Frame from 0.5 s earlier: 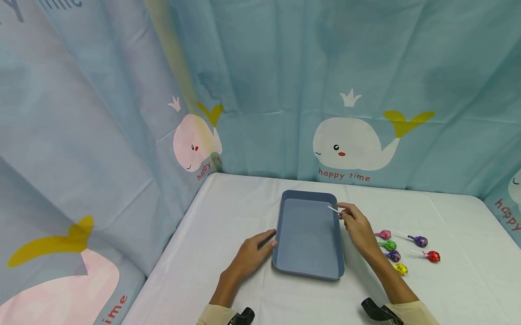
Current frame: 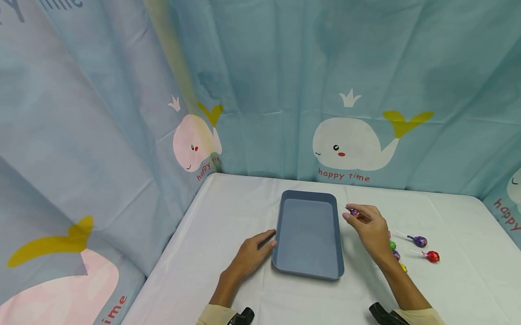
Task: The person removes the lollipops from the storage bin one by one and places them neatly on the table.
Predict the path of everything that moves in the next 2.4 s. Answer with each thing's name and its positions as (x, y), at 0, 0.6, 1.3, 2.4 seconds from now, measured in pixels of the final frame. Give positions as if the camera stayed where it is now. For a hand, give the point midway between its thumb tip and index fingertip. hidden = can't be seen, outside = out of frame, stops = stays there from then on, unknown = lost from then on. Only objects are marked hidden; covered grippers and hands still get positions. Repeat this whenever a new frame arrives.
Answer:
purple lollipop: (354, 212) (363, 219) (388, 234) (427, 259)
right hand: (342, 211) (358, 217) (388, 233) (429, 258)

